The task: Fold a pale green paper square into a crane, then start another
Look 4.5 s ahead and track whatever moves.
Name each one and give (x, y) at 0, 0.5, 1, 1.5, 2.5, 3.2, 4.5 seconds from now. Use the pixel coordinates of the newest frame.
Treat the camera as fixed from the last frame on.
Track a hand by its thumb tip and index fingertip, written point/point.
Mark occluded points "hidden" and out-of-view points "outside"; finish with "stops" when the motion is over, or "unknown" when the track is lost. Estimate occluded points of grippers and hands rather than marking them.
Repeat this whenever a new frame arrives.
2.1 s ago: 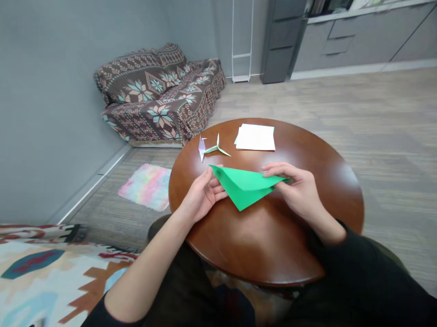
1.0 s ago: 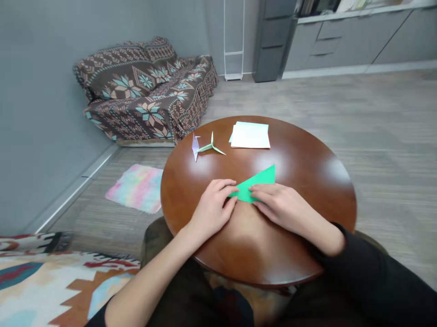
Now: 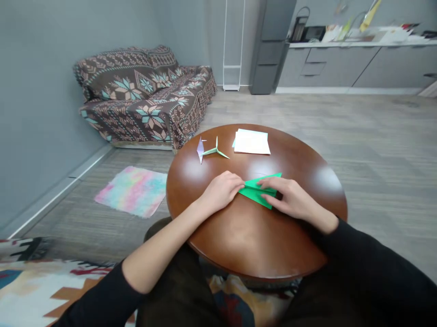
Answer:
green folded paper: (259, 190) (256, 194) (257, 209) (259, 216) (255, 231) (268, 235) (277, 228)
left hand: (244, 187)/(248, 191) (247, 208)/(246, 186) (249, 201)/(242, 183) (252, 211)/(247, 185) (249, 223)/(252, 194) (261, 227)/(257, 199) (265, 222)/(260, 198)
right hand: (265, 195)/(258, 191) (252, 181)/(258, 187) (252, 197)/(258, 203) (255, 188)/(262, 198) (254, 186)/(251, 180) (257, 188)/(253, 182) (261, 180)/(260, 182)

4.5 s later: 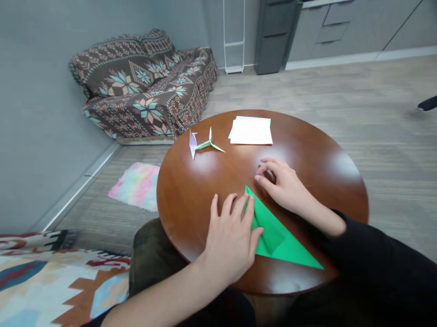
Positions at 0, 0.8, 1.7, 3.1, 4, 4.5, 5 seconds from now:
green folded paper: (275, 236) (262, 198) (259, 194) (258, 203) (250, 199) (255, 193) (255, 208)
left hand: (261, 228)/(257, 199) (236, 200)/(233, 201) (250, 226)/(249, 191) (236, 198)/(236, 188) (229, 184)/(226, 182) (229, 196)/(230, 199) (226, 194)/(220, 193)
right hand: (259, 178)/(258, 179) (265, 189)/(269, 192) (257, 179)/(262, 180) (255, 199)/(258, 194) (242, 189)/(247, 195) (242, 199)/(248, 204) (246, 200)/(255, 208)

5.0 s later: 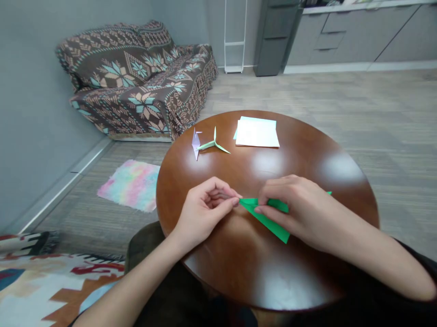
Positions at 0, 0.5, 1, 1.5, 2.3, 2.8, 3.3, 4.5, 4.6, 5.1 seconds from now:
green folded paper: (272, 216) (266, 218) (267, 220) (268, 225) (270, 229) (269, 230) (259, 216) stops
left hand: (240, 200)/(232, 198) (250, 201)/(244, 202) (246, 200)/(243, 201) (242, 197)/(240, 201) (242, 195)/(237, 198) (248, 193)/(245, 199) (244, 184)/(237, 194) (235, 183)/(233, 187) (240, 188)/(235, 191) (238, 187)/(234, 188)
right hand: (259, 207)/(270, 216) (253, 206)/(260, 212) (253, 204)/(264, 212) (253, 206)/(260, 219) (252, 208)/(257, 218) (248, 203)/(252, 214) (244, 196)/(247, 204) (247, 196)/(247, 206) stops

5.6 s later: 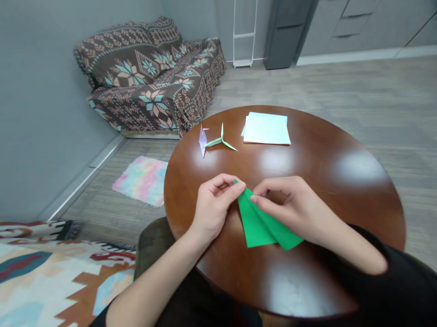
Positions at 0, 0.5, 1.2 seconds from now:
green folded paper: (266, 223) (265, 225) (274, 237)
left hand: (246, 185)/(242, 188) (229, 173)/(227, 177) (249, 189)/(244, 193)

